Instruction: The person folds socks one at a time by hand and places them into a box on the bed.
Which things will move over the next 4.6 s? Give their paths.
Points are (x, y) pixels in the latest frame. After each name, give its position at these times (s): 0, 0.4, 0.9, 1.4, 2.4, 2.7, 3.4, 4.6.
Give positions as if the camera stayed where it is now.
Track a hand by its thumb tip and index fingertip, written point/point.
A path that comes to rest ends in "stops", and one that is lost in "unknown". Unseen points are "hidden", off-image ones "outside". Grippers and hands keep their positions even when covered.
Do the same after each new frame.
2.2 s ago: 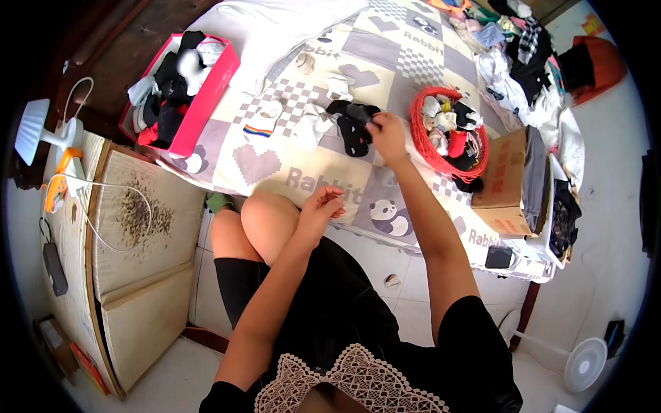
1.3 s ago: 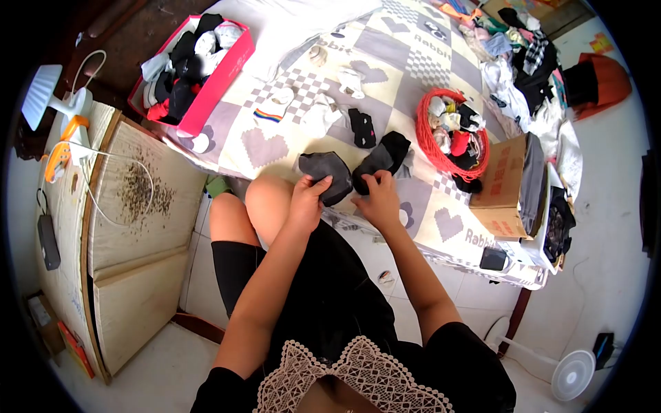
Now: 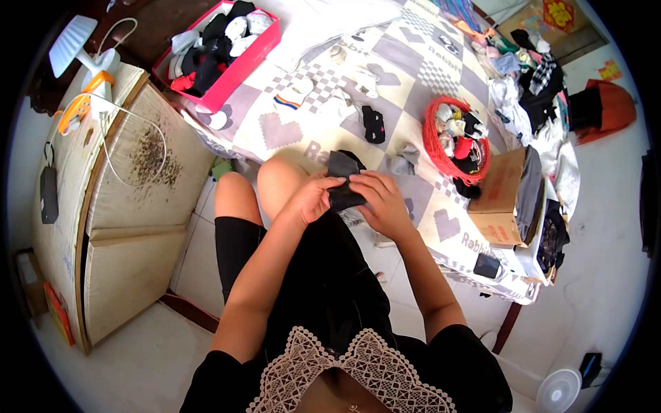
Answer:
black and gray sock: (342, 178) (300, 206) (289, 191) (297, 205) (286, 208) (287, 207) (287, 207) (286, 213)
black and gray sock: (349, 167) (310, 201) (299, 175) (305, 186) (292, 194) (292, 193) (292, 194) (291, 206)
left hand: (341, 177)/(348, 175) (296, 162)/(304, 158) (263, 137)/(261, 129) (289, 174)/(274, 172) (252, 163)/(254, 158) (258, 193)/(257, 181) (249, 158)/(251, 168) (269, 176)/(260, 178)
right hand: (362, 205)/(357, 192) (327, 244)/(316, 242) (316, 249)/(306, 244) (317, 254)/(305, 248) (318, 259)/(312, 260) (317, 255)/(313, 255) (320, 255)/(315, 256) (325, 251)/(321, 253)

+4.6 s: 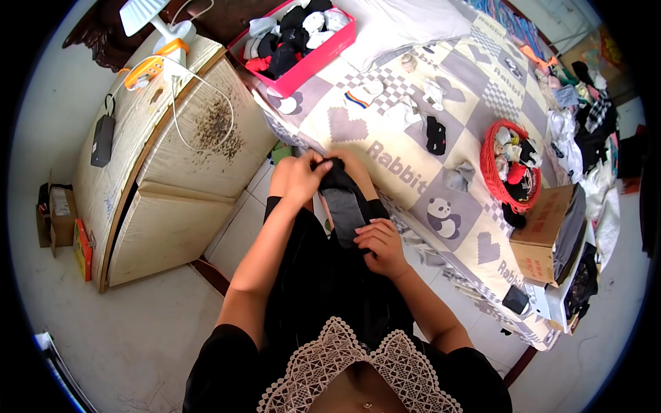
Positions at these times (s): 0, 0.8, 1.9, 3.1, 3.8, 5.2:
black and gray sock: (342, 202) (343, 192) (349, 185) (349, 189) (352, 193) (355, 192)
black and gray sock: (346, 198) (346, 185) (350, 181) (350, 186) (352, 192) (355, 192)
left hand: (331, 165)/(322, 165) (332, 227)/(350, 217) (346, 222)/(338, 215) (344, 217)/(344, 206) (345, 206)/(342, 197) (341, 203)/(344, 185)
right hand: (370, 246)/(367, 247) (373, 237)/(369, 228) (362, 213)/(370, 214) (363, 203)/(371, 195) (358, 210)/(358, 195) (355, 197)/(363, 185)

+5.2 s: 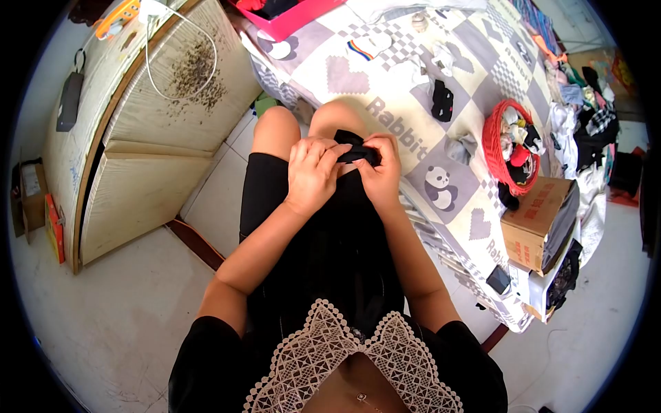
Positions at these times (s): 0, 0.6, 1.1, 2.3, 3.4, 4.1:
black and gray sock: (356, 152) (350, 169) (343, 180) (397, 160) outside hidden
black and gray sock: (356, 152) (350, 169) (343, 180) (397, 160) outside hidden
left hand: (340, 163)/(346, 144) (345, 170)/(344, 160) (348, 188)/(344, 175) (391, 177)/(401, 148) outside (378, 80)/(388, 72)
right hand: (355, 158)/(367, 145) (345, 174)/(356, 159) (355, 202)/(348, 182) (404, 156)/(412, 156) (354, 140)/(360, 128) (410, 104)/(412, 94)

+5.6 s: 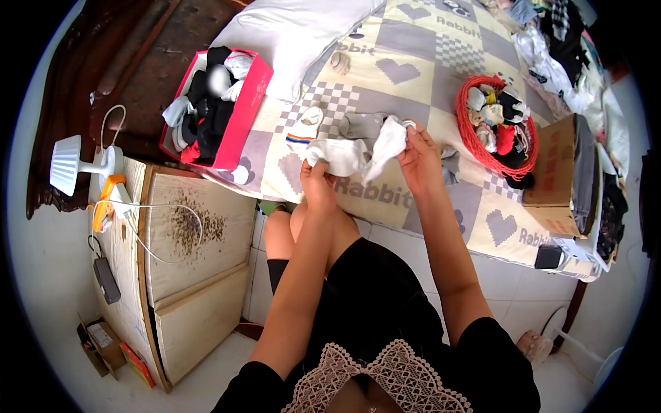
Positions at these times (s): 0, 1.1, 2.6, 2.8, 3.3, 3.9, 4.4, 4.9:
white sock: (337, 156) (322, 219) (297, 244) (309, 231) (295, 233) (327, 253) (377, 230) (318, 242)
white sock: (386, 146) (345, 220) (311, 259) (321, 259) (342, 288) (332, 266) (375, 238) (315, 251)
left hand: (326, 163)/(322, 149) (281, 229)/(282, 232) (275, 254)/(271, 253) (319, 258)/(314, 255) (300, 254)/(264, 227) (319, 259)/(303, 237) (372, 275)/(373, 264) (304, 231)/(347, 236)
right hand: (410, 129)/(409, 124) (398, 206)/(392, 199) (366, 237)/(363, 220) (332, 263)/(338, 248) (345, 273)/(357, 260) (331, 241)/(346, 222) (382, 203)/(377, 196) (323, 264)/(314, 260)

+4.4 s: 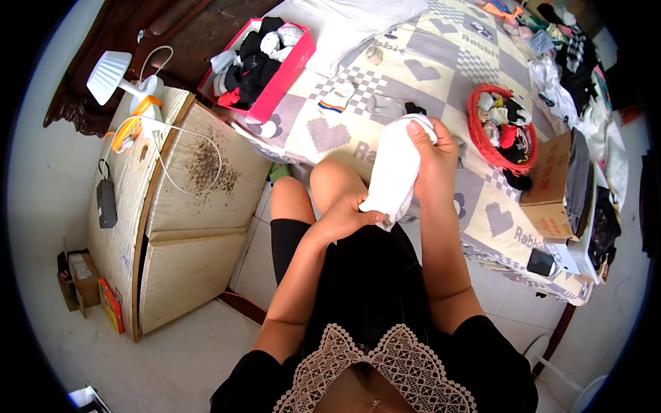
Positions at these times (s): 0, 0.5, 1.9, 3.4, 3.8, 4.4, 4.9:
white sock: (396, 171) (346, 166) (352, 190) (355, 197) (356, 199) (359, 204) (346, 189)
white sock: (396, 171) (346, 166) (352, 190) (355, 197) (356, 199) (359, 204) (346, 189)
left hand: (385, 216)/(386, 208) (329, 169)/(365, 181) (348, 218)/(354, 184) (352, 203)/(358, 193) (346, 202)/(357, 189) (351, 200)/(359, 191) (351, 196)/(341, 176)
right hand: (410, 123)/(406, 122) (349, 181)/(345, 170) (364, 215)/(364, 209) (364, 215)/(369, 200) (363, 214)/(372, 205) (364, 208)/(372, 199) (362, 197)/(367, 194)

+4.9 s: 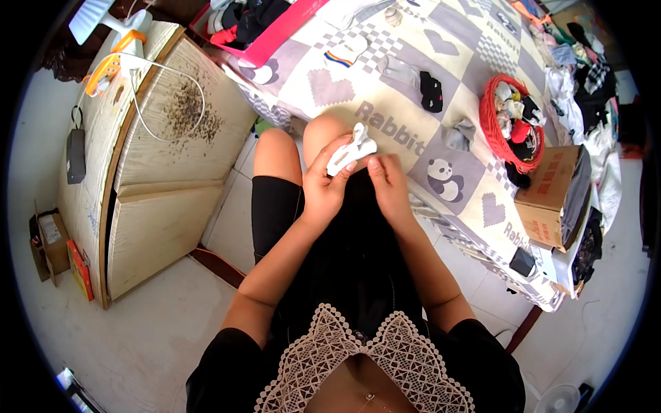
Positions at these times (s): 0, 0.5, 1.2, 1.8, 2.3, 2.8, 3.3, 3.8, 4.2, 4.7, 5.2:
white sock: (351, 152) (367, 147) (367, 162) (364, 176) (364, 165) (361, 148) (246, 0) outside outside stops
white sock: (351, 152) (367, 147) (367, 162) (364, 176) (364, 165) (361, 148) (246, 0) outside outside stops
white sock with rainbow stripes: (345, 52) (345, 52) (345, 52) (345, 52) (345, 52) (345, 52) (345, 52) (345, 52) (348, 51) (359, 50) (359, 50)
light gray sock: (459, 134) (459, 134) (459, 134) (459, 134) (459, 134) (459, 134) (459, 134) (459, 134) (459, 134) (450, 126) (429, 137)
left hand: (356, 160)/(349, 136) (365, 173)/(365, 148) (341, 173)/(349, 161) (343, 172)/(354, 160) (345, 168)/(347, 147) (367, 166)/(355, 144) (245, 16)/outside (263, 14)/outside (339, 60)/(324, 49) (395, 80)/(398, 67) (392, 76)/(392, 73)
right hand: (366, 163)/(370, 161) (375, 154)/(363, 159) (381, 161)/(372, 149) (373, 160)/(360, 160) (381, 158)/(363, 149) (380, 154)/(375, 147) (346, 158)/(349, 149) (348, 151)/(347, 147) (398, 140)/(400, 137) (457, 133)/(462, 124) (439, 143)/(442, 137)

